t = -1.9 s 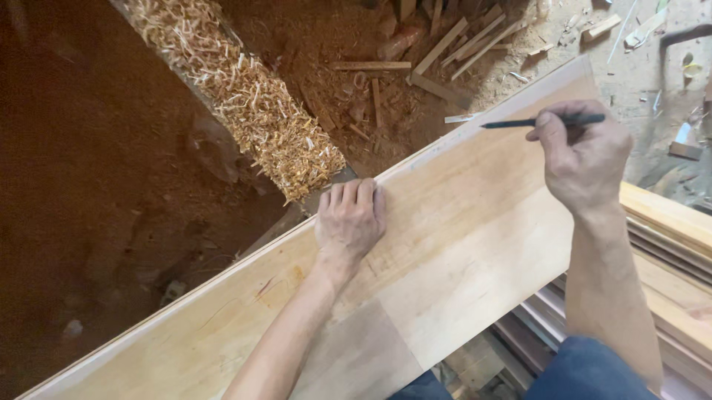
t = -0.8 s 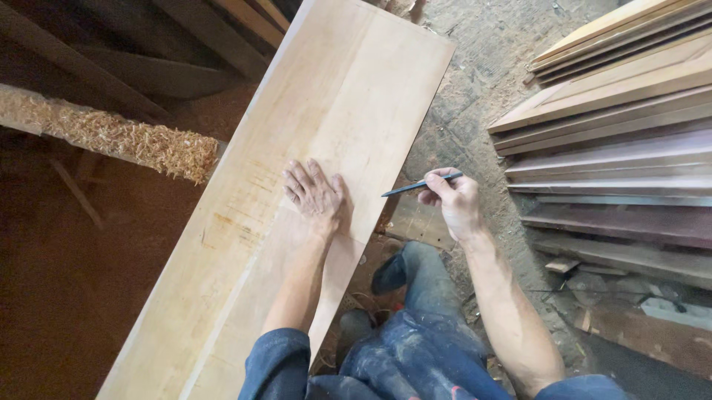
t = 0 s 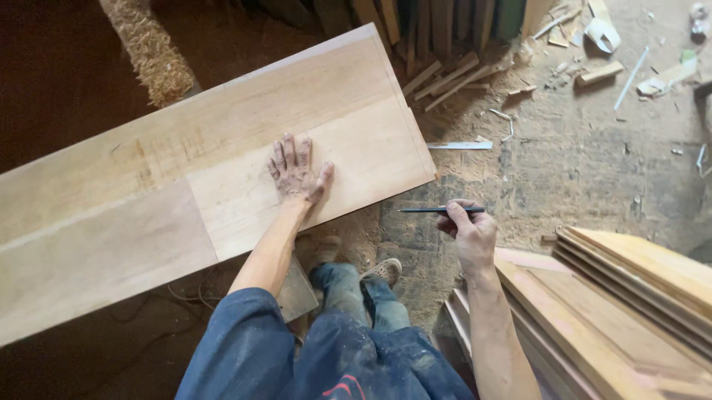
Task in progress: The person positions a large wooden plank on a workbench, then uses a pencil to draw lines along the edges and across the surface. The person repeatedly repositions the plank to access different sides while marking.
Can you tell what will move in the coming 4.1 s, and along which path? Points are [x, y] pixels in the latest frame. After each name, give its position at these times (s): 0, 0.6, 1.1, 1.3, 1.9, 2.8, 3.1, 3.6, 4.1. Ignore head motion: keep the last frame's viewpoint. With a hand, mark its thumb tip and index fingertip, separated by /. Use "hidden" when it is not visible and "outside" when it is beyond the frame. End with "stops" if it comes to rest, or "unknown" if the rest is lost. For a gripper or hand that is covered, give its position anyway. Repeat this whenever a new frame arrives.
dark pencil: [442, 210] [427, 46] outside outside [320, 12] [287, 16] [283, 22] outside [315, 3]
left hand: [330, 166]/[304, 138] [363, 99]/[318, 97] [376, 56]/[332, 72] [379, 37]/[331, 58] [381, 40]/[320, 55] [377, 39]/[317, 56] [377, 35]/[315, 56] [378, 40]/[311, 43] [379, 45]/[312, 45]
right hand: [454, 205]/[450, 205] [433, 36]/[428, 40] outside outside [320, 10]/[316, 14] [291, 20]/[290, 19] [282, 22]/[278, 25] outside [325, 5]/[323, 6]

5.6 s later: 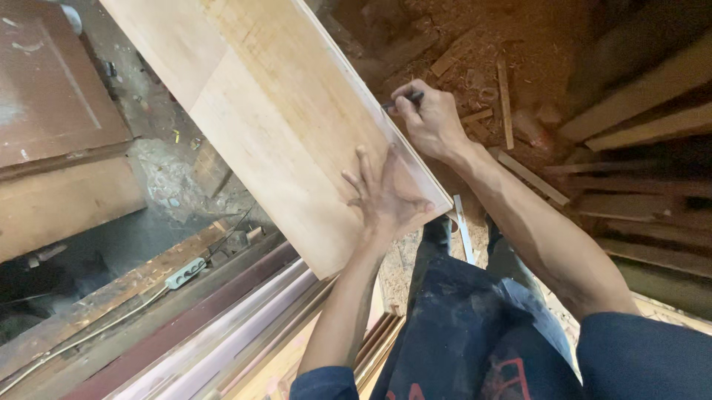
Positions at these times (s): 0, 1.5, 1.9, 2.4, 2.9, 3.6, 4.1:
dark pencil: [403, 101] [418, 275] [356, 295] [288, 299] [216, 286] [129, 198] [73, 142]
left hand: [433, 211]/[392, 145] [429, 277]/[422, 262] [369, 304]/[364, 289] [294, 311]/[298, 301] [221, 294]/[222, 287] [104, 198]/[115, 195] [55, 129]/[71, 136]
right hand: [401, 99]/[398, 96] [453, 243]/[466, 241] [343, 301]/[350, 295] [262, 282]/[270, 284] [159, 247]/[165, 244] [153, 144]/[162, 148] [104, 91]/[114, 97]

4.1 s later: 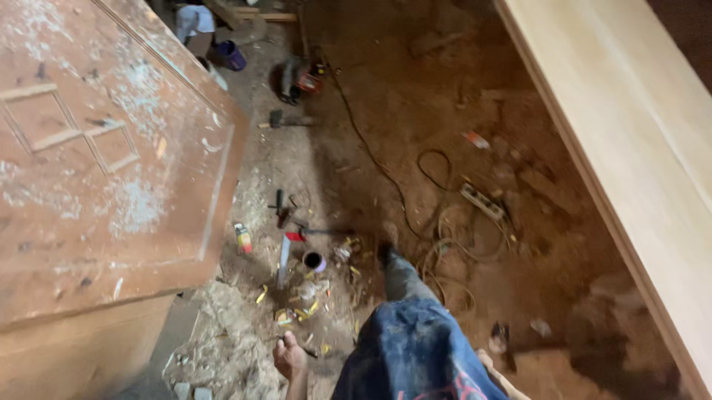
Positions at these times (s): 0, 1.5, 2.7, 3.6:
dark pencil: [298, 347] [310, 79] [320, 15] outside
left hand: [288, 318]/[285, 327] [313, 74]/[314, 79] outside/[333, 8] outside
right hand: [457, 335]/[458, 344] [330, 82]/[331, 80] outside outside

